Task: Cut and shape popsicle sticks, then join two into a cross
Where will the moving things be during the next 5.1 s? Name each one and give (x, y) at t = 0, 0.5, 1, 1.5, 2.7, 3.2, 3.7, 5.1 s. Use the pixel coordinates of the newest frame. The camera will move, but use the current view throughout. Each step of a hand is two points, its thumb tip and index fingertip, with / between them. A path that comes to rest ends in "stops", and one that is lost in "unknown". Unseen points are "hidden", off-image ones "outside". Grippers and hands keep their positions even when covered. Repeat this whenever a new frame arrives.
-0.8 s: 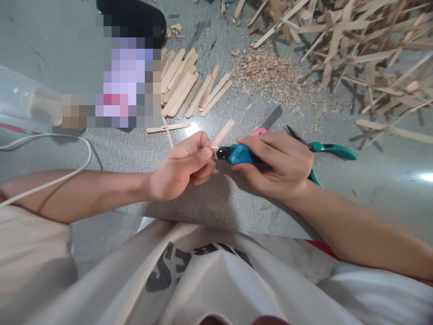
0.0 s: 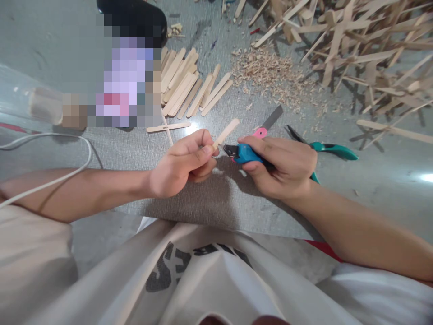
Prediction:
wooden popsicle stick: (224, 135) (228, 137) (226, 132) (226, 131) (236, 171) (234, 211) (231, 222) (223, 239)
blue utility knife: (248, 154) (245, 157) (246, 155) (247, 154) hidden (288, 131) (324, 121) (307, 260)
left hand: (231, 143)/(205, 156) (237, 148)/(207, 156) (232, 140)/(206, 152) (232, 139)/(206, 152) (217, 157)/(215, 168) (217, 180)/(216, 183) (209, 174)/(217, 167) (206, 213)/(213, 190)
right hand: (240, 167)/(232, 146) (242, 167)/(230, 157) stops

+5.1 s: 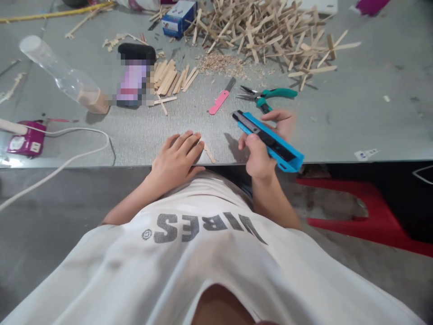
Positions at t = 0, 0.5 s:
blue utility knife: (269, 141) (273, 133)
right hand: (249, 135)/(253, 125) (280, 129)/(253, 127)

